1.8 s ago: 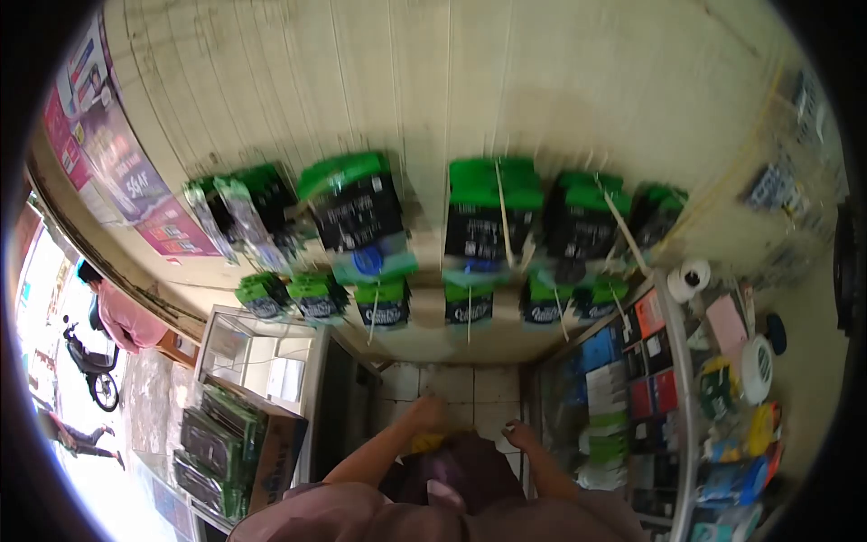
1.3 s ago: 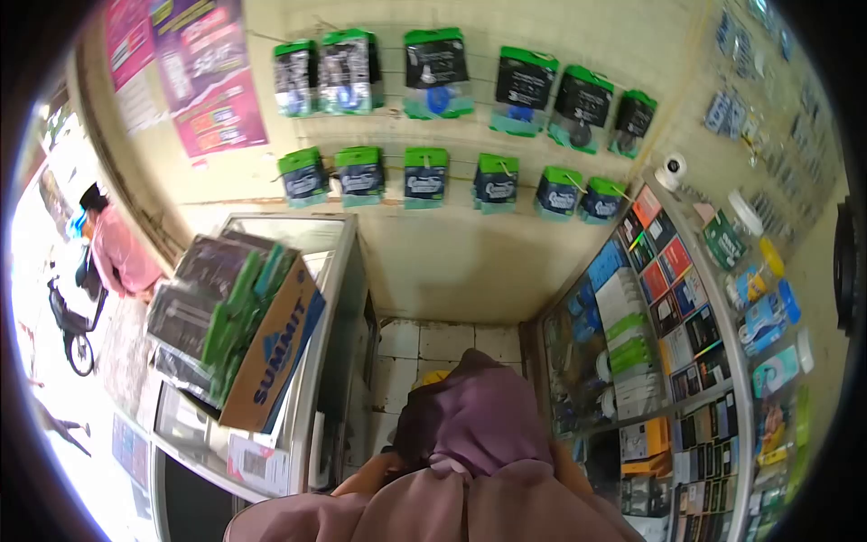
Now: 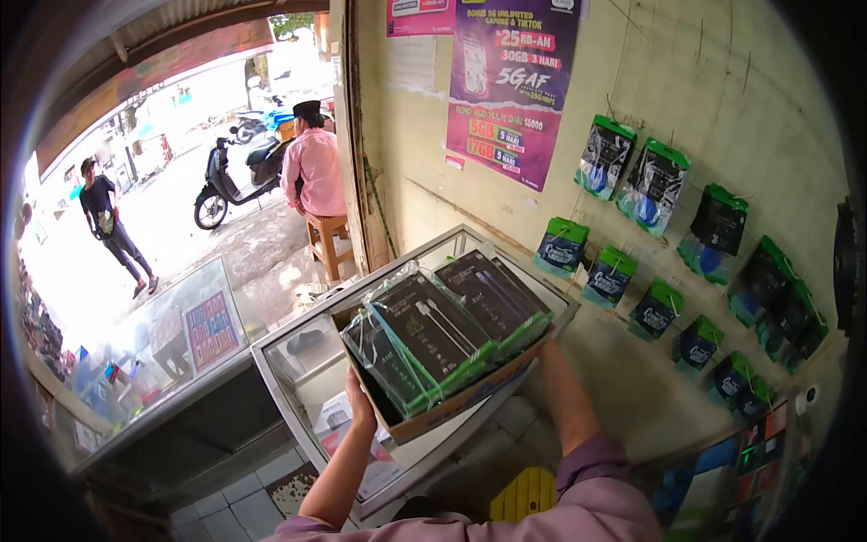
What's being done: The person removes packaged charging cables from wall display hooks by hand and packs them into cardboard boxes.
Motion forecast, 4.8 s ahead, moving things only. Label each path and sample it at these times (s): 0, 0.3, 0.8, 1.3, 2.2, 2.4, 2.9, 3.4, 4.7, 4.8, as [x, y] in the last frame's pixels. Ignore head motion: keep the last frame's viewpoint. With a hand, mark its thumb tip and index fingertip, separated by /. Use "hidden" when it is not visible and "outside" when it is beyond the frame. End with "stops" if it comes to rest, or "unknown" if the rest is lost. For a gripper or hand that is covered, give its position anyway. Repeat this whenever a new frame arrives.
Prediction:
cardboard box full of boxed cables: [444, 346] [449, 349] [508, 424] outside hidden hidden outside outside outside outside
left hand: [348, 370]/[363, 361] [349, 363]/[377, 358] [396, 400]/[425, 403] outside unknown

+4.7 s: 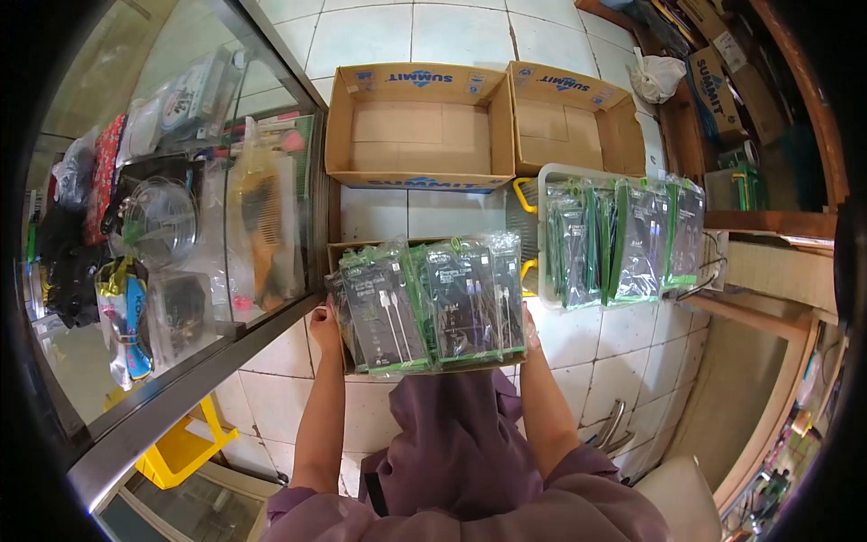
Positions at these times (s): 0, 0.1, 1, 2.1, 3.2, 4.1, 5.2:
cardboard box full of boxed cables: [427, 305] [426, 302] [424, 255] [406, 242] [406, 242] [406, 242] hidden
open Summit cardboard box: [420, 126] [420, 126] [420, 126] [428, 90] [427, 68] outside hidden
left hand: [328, 299]/[333, 316] [328, 297]/[330, 315] [334, 317]/[361, 311] [353, 156]/[343, 153] [346, 94]/[297, 69] unknown
right hand: [522, 298]/[502, 296] [521, 297]/[503, 294] [522, 309]/[495, 300] [531, 154]/[531, 154] [547, 103]/[554, 103] unknown

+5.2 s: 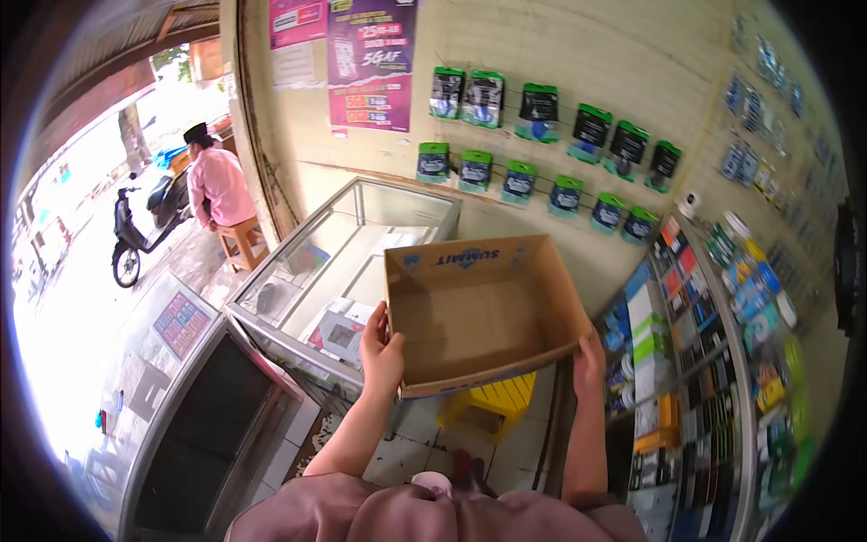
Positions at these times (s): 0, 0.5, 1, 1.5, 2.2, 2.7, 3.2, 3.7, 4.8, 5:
open Summit cardboard box: [482, 314] [396, 253] [376, 245] stops
bunch of green-black pouches with dark cables: [662, 167] [662, 167] [662, 167] [662, 167] [662, 167] [663, 163] [671, 170] [690, 175] [470, 146] [383, 184]
left hand: [401, 335]/[387, 305] [367, 275]/[342, 265] [360, 265]/[341, 248] [472, 245]/[471, 237] [644, 212]/[646, 201] [662, 169]/[651, 158] [671, 162]/[661, 160] [693, 165]/[678, 158] [490, 143]/[473, 130] [396, 178]/[381, 168]
right hand: [584, 337]/[582, 319] [463, 210]/[459, 203] [435, 197]/[432, 195] [523, 260]/[516, 257] [660, 208]/[660, 206] [670, 168]/[675, 170] [679, 169]/[681, 170] [701, 174]/[709, 171] [494, 159]/[492, 137] [407, 185]/[402, 169]

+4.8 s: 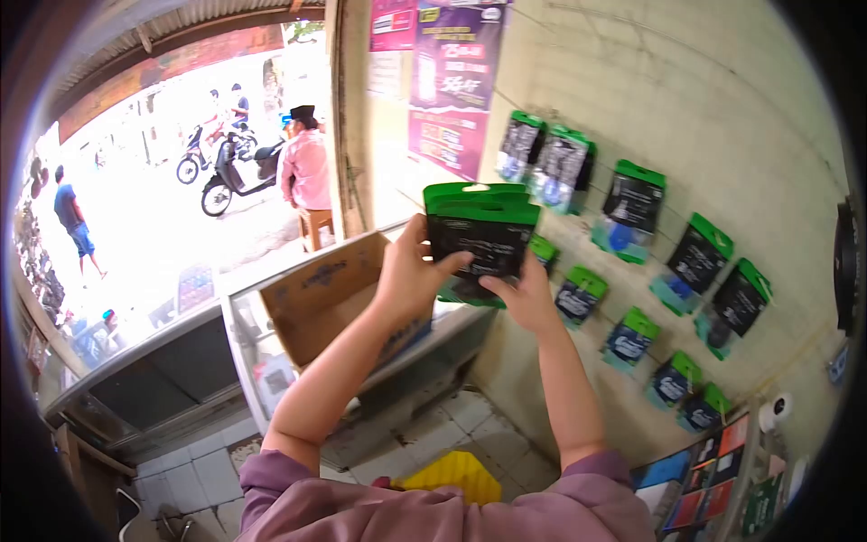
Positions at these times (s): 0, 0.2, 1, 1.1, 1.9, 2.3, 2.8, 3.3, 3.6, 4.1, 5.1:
bunch of green-black pouches with dark cables: [478, 243] [384, 249] [372, 272] [368, 265] [359, 262] [359, 262] [359, 262] [359, 262] [359, 262] [359, 262] hidden
bunch of green-black pouches with dark cables: [733, 308] [733, 308] [733, 308] [733, 308] [733, 308] [736, 308] [744, 318] [753, 344] [767, 357] [486, 238] [376, 268]
left hand: [466, 260]/[448, 229] [370, 255]/[360, 236] [358, 274]/[350, 284] [357, 286]/[347, 283] [731, 342]/[730, 305] [734, 314]/[720, 292] [746, 318]/[735, 297] [754, 328]/[739, 308] [767, 345]/[757, 306] [472, 248]/[453, 232] [358, 274]/[353, 249]
right hand: [483, 283]/[497, 244] [391, 265]/[397, 242] [370, 275]/[383, 272] [372, 266]/[383, 266] [744, 351]/[745, 350] [745, 321]/[755, 317] [753, 331]/[757, 324] [774, 357]/[787, 336] [778, 374]/[801, 342] [502, 257]/[518, 216] [392, 262]/[394, 232]

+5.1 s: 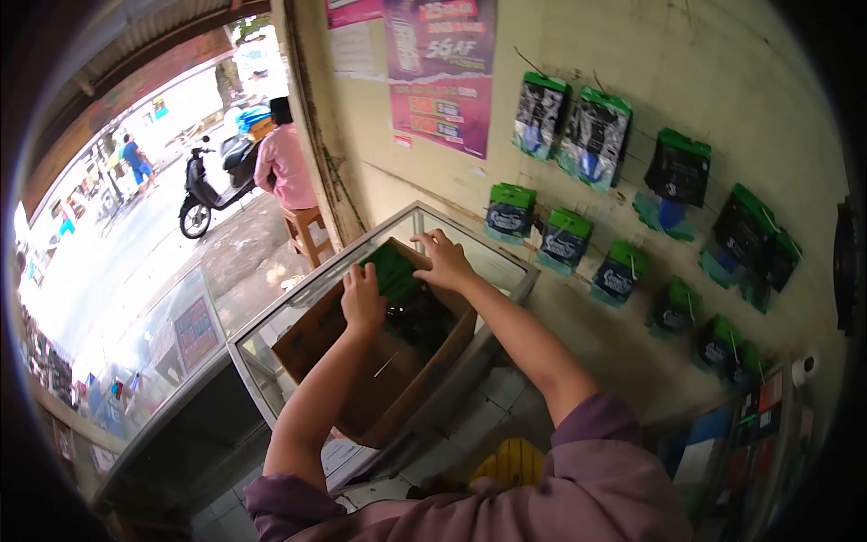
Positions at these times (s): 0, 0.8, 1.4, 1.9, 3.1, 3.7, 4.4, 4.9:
yellow plastic stool: [509, 465] [513, 477] [501, 460] [503, 419] stops
bunch of green-black pouches with coiled cables: [769, 268] [769, 268] hidden hidden [766, 267] [784, 316] [730, 313] [423, 278]
left hand: [383, 300]/[373, 273] [528, 459]/[519, 449] [490, 454]/[478, 439] [491, 440]/[479, 423] [778, 277]/[767, 244] [803, 310]/[797, 271] [744, 336]/[745, 284] [430, 284]/[399, 253]
right hand: [420, 277]/[416, 241] [567, 473]/[577, 465] [532, 475]/[547, 470] [544, 456]/[557, 447] [782, 277]/[787, 277] [809, 320]/[812, 305] [755, 349]/[773, 301] [449, 268]/[443, 225]

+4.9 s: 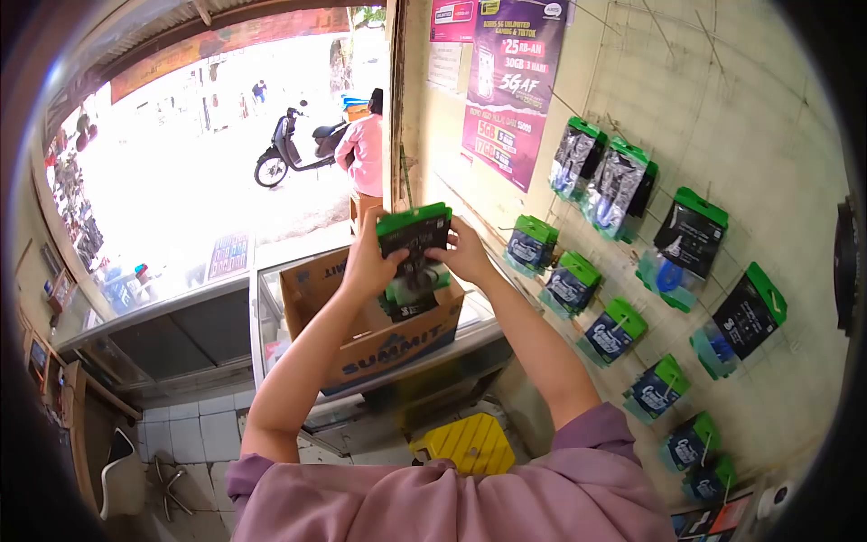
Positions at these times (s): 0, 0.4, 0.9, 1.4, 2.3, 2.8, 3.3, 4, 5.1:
bunch of green-black pouches with coiled cables: [415, 259] [420, 292] [416, 293] [409, 279] stops
bunch of green-black pouches with blue cables: [740, 320] [740, 320] [740, 320] [740, 320] [745, 357] [756, 357] [671, 271] [345, 278] [407, 254]
left hand: [406, 255]/[390, 220] [410, 294]/[397, 267] [430, 275]/[428, 252] [705, 334]/[710, 306] [735, 325]/[724, 327] [738, 317]/[728, 305] [611, 276]/[591, 193] [338, 291]/[327, 255] [598, 281]/[619, 261]
right hand: [431, 252]/[437, 215] [435, 280]/[421, 263] [437, 272]/[437, 247] [744, 356]/[762, 350] [756, 361]/[784, 342] [762, 357]/[789, 335] [660, 304]/[735, 251] [358, 286]/[346, 250] [614, 291]/[625, 273]

